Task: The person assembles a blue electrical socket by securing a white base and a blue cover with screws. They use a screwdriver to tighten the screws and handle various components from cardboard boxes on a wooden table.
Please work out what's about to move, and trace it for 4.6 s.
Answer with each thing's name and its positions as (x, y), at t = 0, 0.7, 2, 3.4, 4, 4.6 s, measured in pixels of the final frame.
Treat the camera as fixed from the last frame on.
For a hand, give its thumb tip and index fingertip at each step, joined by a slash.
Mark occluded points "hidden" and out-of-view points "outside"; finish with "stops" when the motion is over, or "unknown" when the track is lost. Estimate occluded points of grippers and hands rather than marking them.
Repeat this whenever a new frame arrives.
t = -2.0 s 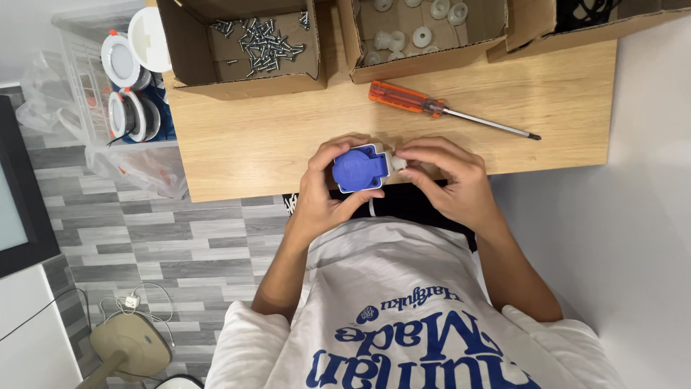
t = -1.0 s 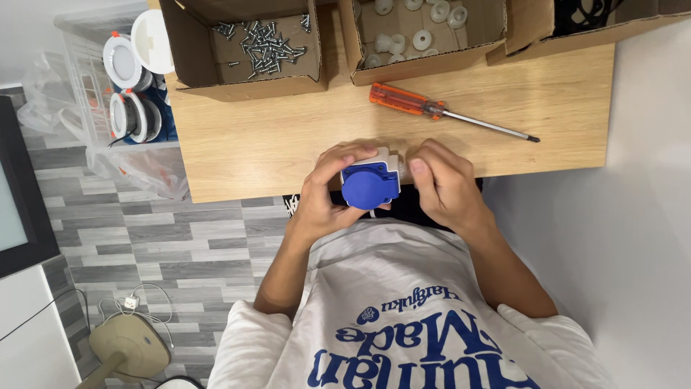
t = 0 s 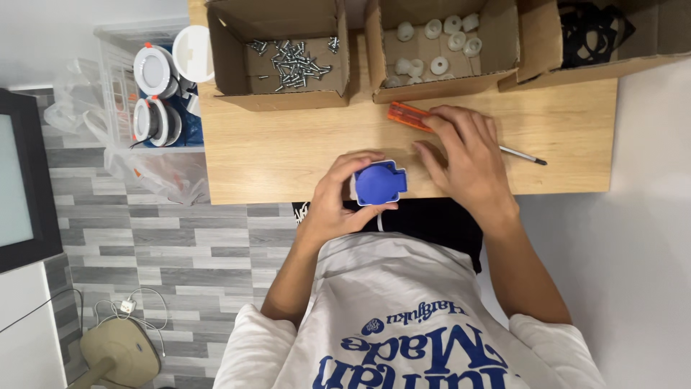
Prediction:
blue and white electrical socket: (379, 183) (381, 181) (384, 165) (378, 171) stops
orange-handled screwdriver: (451, 130) (519, 131) (380, 38) (471, 45) (484, 56) (487, 79)
small silver screw: hidden hidden (269, 49) (287, 55) (296, 69) (312, 84)
left hand: (399, 210)/(372, 164) (396, 212)/(389, 169) (400, 194)/(391, 150) (305, 56)/(277, 45) (320, 66)/(296, 62) (322, 74)/(319, 72)
right hand: (420, 148)/(426, 126) (545, 142)/(577, 76) (405, 50)/(449, 32) (524, 52)/(620, 44) (545, 62)/(639, 41) (551, 106)/(591, 78)

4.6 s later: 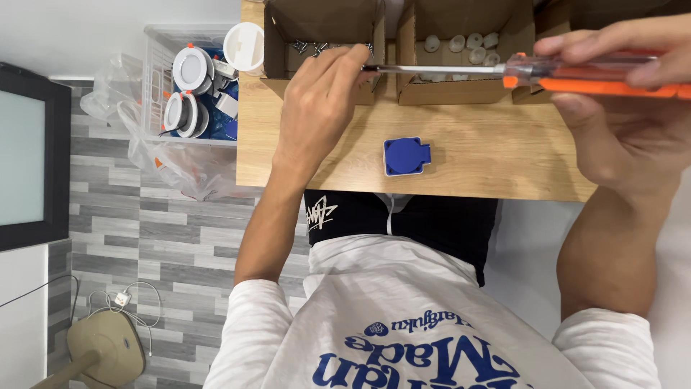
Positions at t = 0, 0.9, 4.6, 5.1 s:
blue and white electrical socket: (405, 156) (405, 156) (427, 174) (426, 172)
orange-handled screwdriver: (515, 70) (513, 109) hidden (489, 146)
small silver screw: (362, 68) (402, 122) hidden hidden
left hand: (366, 66)/(365, 63) (406, 128)/(404, 116) (451, 206)/(446, 161) (449, 205)/(444, 161)
right hand: (569, 95)/(605, 67) (559, 136)/(572, 72) unknown

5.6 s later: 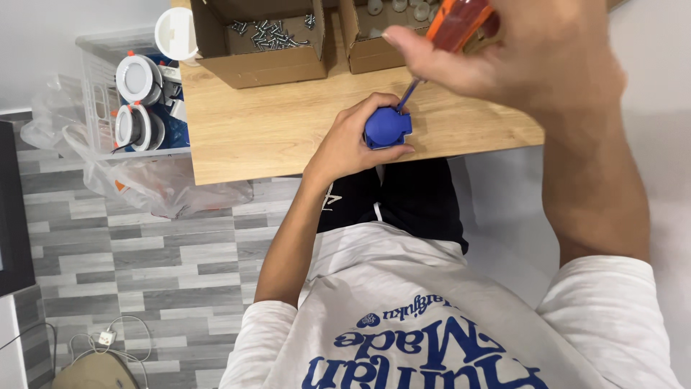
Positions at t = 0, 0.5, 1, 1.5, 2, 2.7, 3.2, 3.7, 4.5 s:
orange-handled screwdriver: (432, 54) (434, 59) (428, 58) (419, 58) (430, 56) (432, 68) (425, 59) (427, 71) outside
left hand: (414, 158)/(402, 114) (416, 158)/(405, 112) (415, 159)/(404, 113) (415, 158)/(401, 115) (417, 159)/(404, 115) (416, 159)/(406, 114) (419, 156)/(403, 113) (419, 151)/(402, 113) (404, 128)/(376, 99)
right hand: (398, 32)/(476, 18) (447, 88)/outside (411, 86)/(426, 6) (391, 87)/(451, 33) (411, 61)/(472, 24) (468, 64)/(412, 41) (406, 75)/outside (410, 85)/(453, 39) outside

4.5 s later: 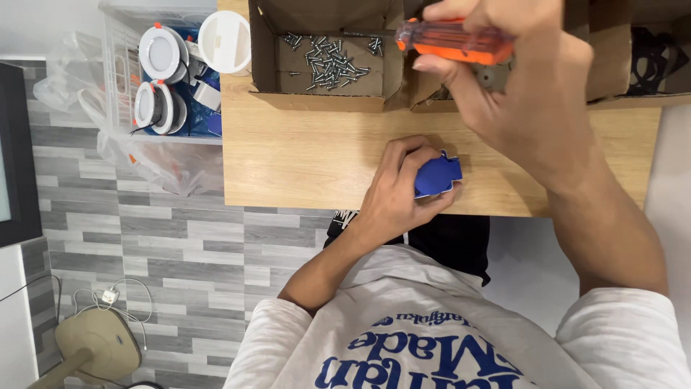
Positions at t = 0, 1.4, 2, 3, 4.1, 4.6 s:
blue and white electrical socket: (436, 176) (436, 192) (436, 192) (438, 191) (437, 195) (436, 198)
orange-handled screwdriver: (416, 37) (624, 198) (583, 228) (609, 232) (554, 213) (535, 181)
small silver screw: hidden (415, 162) (401, 197) (470, 234) (486, 236) (472, 214)
left hand: (461, 188)/(438, 157) (422, 173)/(416, 141) (411, 192)/(411, 186) (440, 219)/(458, 183) (458, 234)/(462, 175) (463, 243)/(470, 188)
right hand: (422, 61)/(482, 33) outside (649, 257)/outside (668, 245)/(679, 199) (605, 219)/(634, 195) (516, 154)/(620, 157)

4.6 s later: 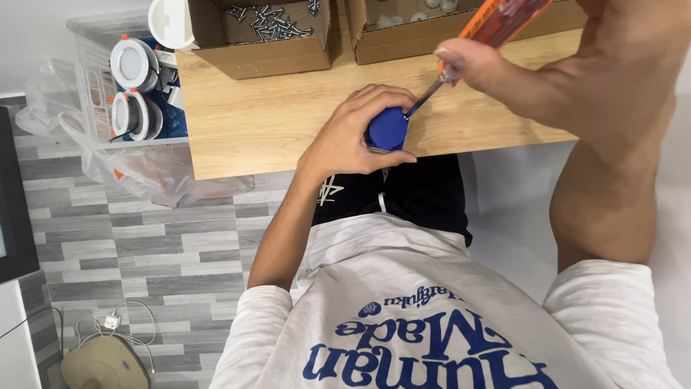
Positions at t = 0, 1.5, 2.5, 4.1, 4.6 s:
orange-handled screwdriver: (451, 68) (446, 71) (452, 75) hidden (443, 93)
right hand: (430, 47)/(513, 22) (459, 78)/(481, 43) (441, 89)/(509, 36) unknown

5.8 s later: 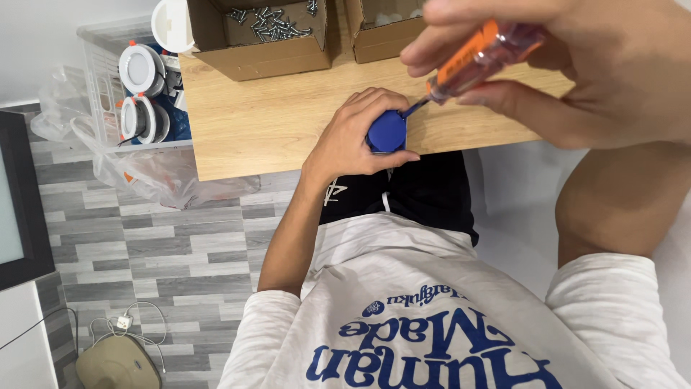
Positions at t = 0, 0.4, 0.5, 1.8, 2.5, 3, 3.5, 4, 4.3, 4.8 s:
blue and white electrical socket: (385, 132) (386, 132) (387, 132) (387, 131) (386, 122) (376, 90) (375, 88) (373, 95) (373, 111) (373, 111)
orange-handled screwdriver: (442, 88) (429, 78) (431, 74) (424, 78) (475, 19) outside outside outside (490, 55) (507, 128)
small silver screw: (403, 116) hidden hidden hidden (397, 102) (389, 71) (387, 70) (387, 77) (388, 96) hidden
small silver screw: hidden hidden hidden hidden hidden hidden hidden (284, 1) (313, 55) (329, 118)
left hand: (423, 166)/(411, 117) (422, 165)/(409, 117) (422, 166)/(408, 118) (423, 155)/(405, 115) (423, 154)/(385, 103) (413, 127)/(375, 72) (409, 121)/(376, 71) (406, 136)/(362, 84) (342, 123)/(317, 95) (344, 124)/(339, 104)
right hand: (476, 96)/(433, 20) (387, 110)/(454, 59) (382, 91)/(459, 59) (404, 105)/(426, 24) (522, 29)/(533, 16) (373, 10)/outside (359, 16)/outside (469, 5)/outside (544, 77)/(639, 36) (559, 153)/(672, 136)

